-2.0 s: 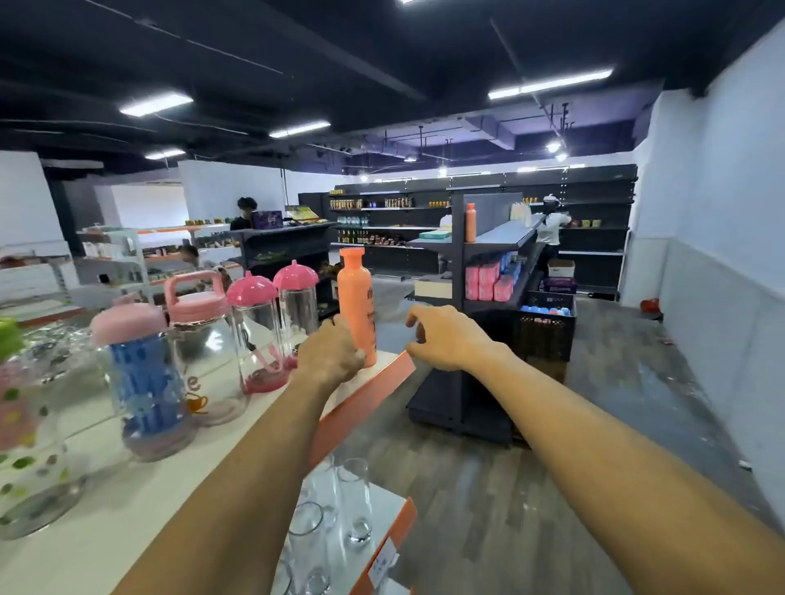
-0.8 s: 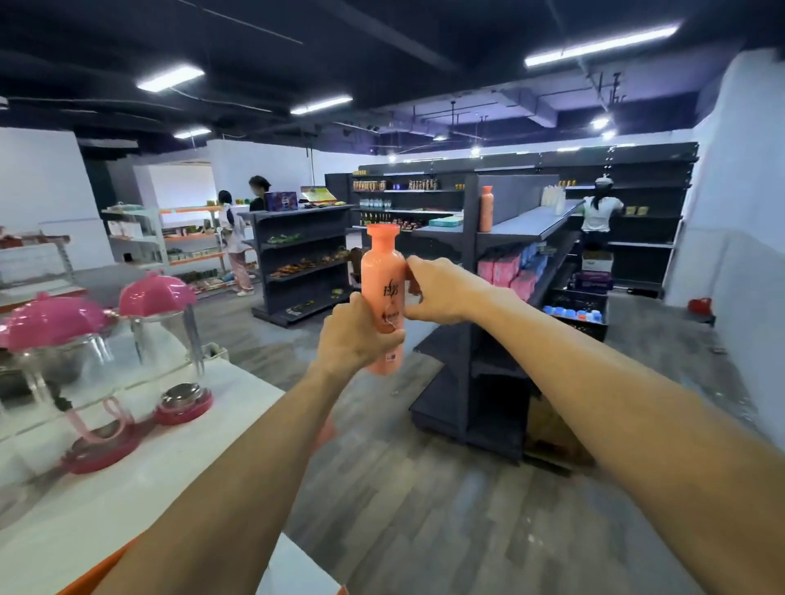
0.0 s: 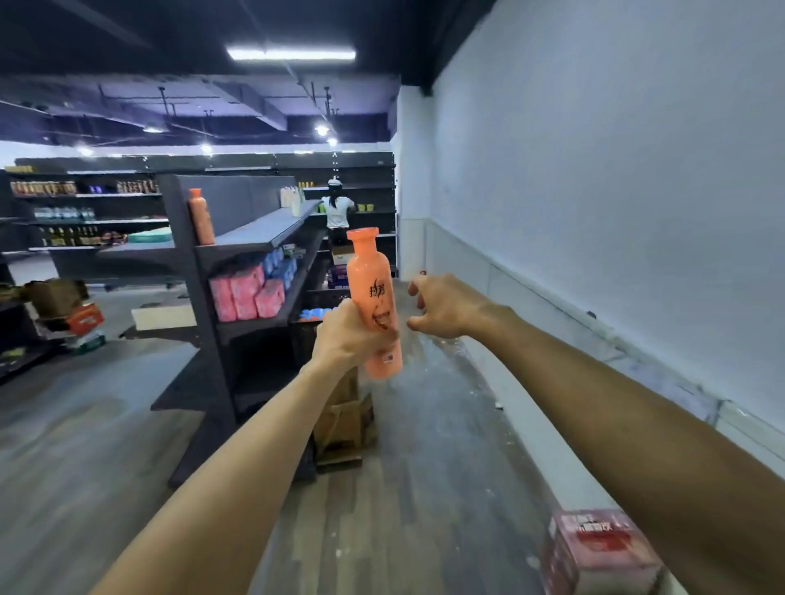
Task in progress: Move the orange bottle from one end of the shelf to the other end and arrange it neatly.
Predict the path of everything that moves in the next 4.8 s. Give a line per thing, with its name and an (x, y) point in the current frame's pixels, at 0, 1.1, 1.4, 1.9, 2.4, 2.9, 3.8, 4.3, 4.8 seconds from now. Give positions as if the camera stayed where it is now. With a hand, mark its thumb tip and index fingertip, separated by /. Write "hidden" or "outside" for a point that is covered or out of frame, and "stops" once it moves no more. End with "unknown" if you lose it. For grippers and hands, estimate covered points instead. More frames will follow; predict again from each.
orange shampoo bottle: (374, 303) (370, 251) (367, 242) (346, 226) (351, 220) (359, 212) (258, 198) (239, 207) (229, 215)
left hand: (395, 332)/(372, 318) (379, 265)/(372, 259) (376, 255)/(370, 249) (351, 238)/(348, 234) (357, 230)/(352, 227) (364, 221)/(359, 218) (263, 208)/(256, 207) (248, 215)/(233, 217) (235, 225)/(222, 220)
right hand: (406, 322)/(410, 296) (390, 260)/(392, 248) (388, 251)/(389, 242) (367, 236)/(367, 230) (366, 227)/(367, 226) (371, 222)/(372, 222) (268, 208)/(265, 207) (242, 218)/(235, 216) (239, 225)/(232, 224)

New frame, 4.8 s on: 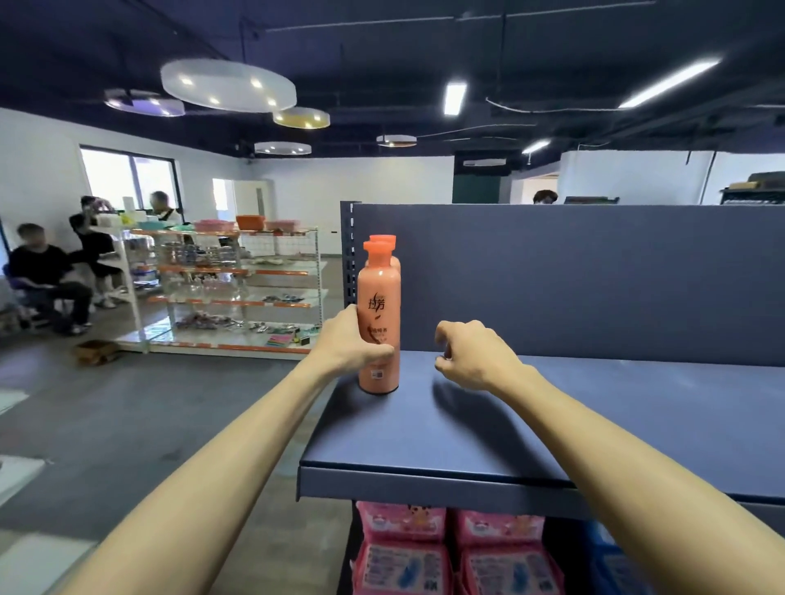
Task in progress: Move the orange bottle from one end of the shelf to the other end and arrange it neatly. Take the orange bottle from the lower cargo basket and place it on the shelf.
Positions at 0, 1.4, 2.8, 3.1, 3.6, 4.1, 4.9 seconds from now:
left hand: (391, 350)/(372, 323) (391, 360)/(382, 350) outside/(555, 583) outside outside outside outside
right hand: (444, 355)/(441, 342) (421, 350)/(425, 337) outside/(626, 590) outside outside outside outside

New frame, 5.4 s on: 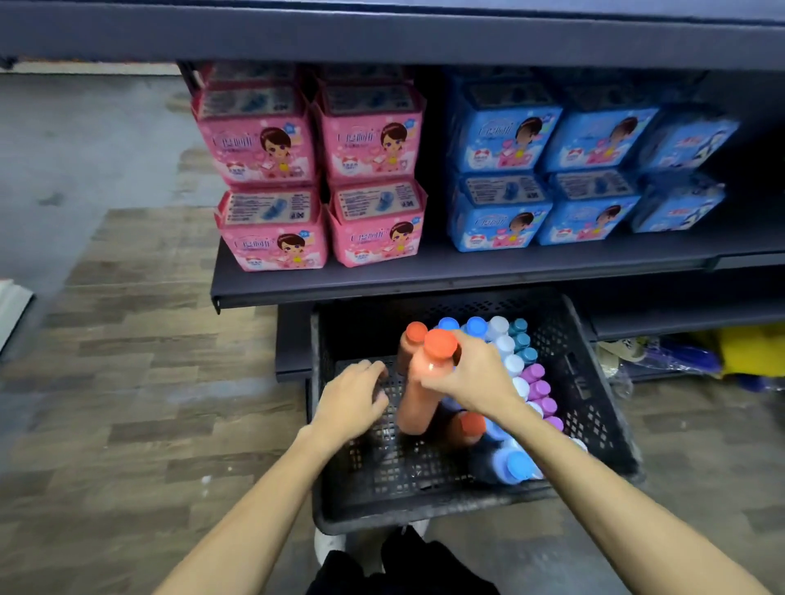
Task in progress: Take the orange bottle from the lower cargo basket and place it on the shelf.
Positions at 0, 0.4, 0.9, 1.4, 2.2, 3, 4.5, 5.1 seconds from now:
orange shampoo bottle: (424, 383) (425, 287) (412, 135) outside outside outside outside outside
left hand: (385, 390)/(384, 374) (362, 295)/(364, 281) (341, 188)/(347, 177) outside outside outside outside outside
right hand: (423, 362)/(441, 363) (418, 282)/(439, 250) (383, 66)/(446, 51) unknown

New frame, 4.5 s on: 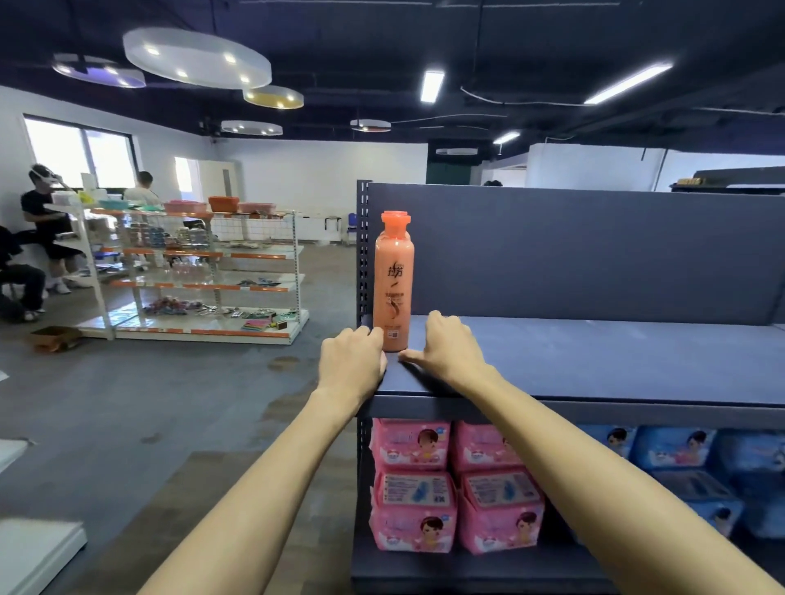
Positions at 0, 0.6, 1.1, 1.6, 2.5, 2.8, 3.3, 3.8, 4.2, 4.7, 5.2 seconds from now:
orange shampoo bottle: outside outside outside outside outside outside outside outside (639, 569) (625, 513) (572, 372)
left hand: (380, 343)/(373, 340) (521, 369)/(513, 358) (634, 529)/(620, 513) outside outside outside outside outside (573, 572)/(556, 559) (537, 515)/(523, 505) (488, 403)/(473, 397)
right hand: (401, 352)/(432, 335) (558, 358)/(580, 338) (675, 472)/(689, 452) outside outside outside outside outside (617, 558)/(622, 517) (597, 478)/(594, 446) (549, 318)/(553, 315)

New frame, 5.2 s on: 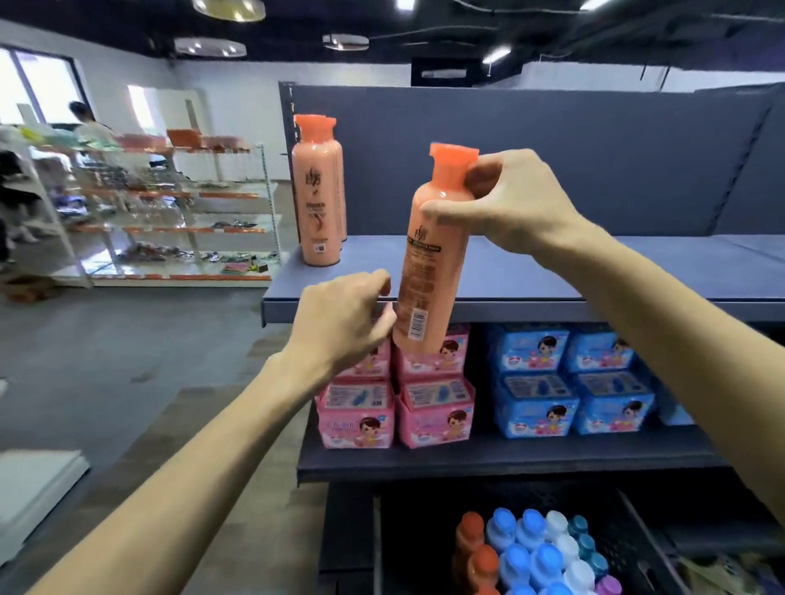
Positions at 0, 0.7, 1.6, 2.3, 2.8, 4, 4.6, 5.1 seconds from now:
orange shampoo bottle: (434, 252) (402, 209) (380, 208) (351, 208) (307, 203) (308, 194) stops
left hand: (391, 302)/(377, 298) (365, 241)/(355, 234) (344, 257)/(334, 252) (315, 256)/(306, 252) (275, 257)/(266, 253) (300, 268)/(296, 269) (459, 538)/(454, 529) outside
right hand: (429, 206)/(447, 209) (389, 163)/(414, 176) (359, 271)/(387, 240) (344, 278)/(359, 263) (298, 271)/(324, 262) (342, 293)/(372, 266) (496, 557)/(510, 535) outside

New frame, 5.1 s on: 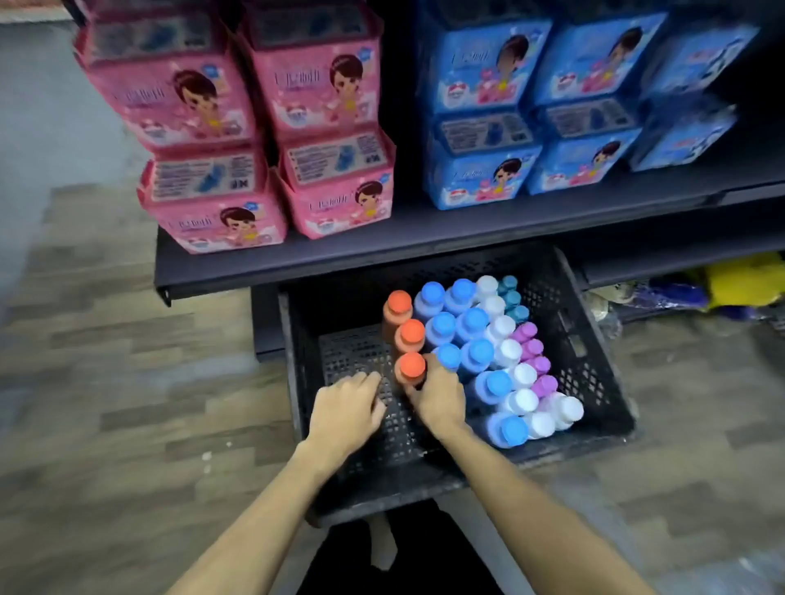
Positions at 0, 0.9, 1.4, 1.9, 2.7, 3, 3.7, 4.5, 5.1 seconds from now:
orange shampoo bottle: (410, 372) (406, 348) (413, 224) (359, 18) hidden hidden hidden outside outside
left hand: (375, 409)/(368, 398) (372, 373)/(367, 357) (370, 262)/(357, 242) (353, 129)/(317, 119) unknown
right hand: (404, 387)/(417, 369) (393, 354)/(418, 336) (395, 208)/(446, 175) outside unknown

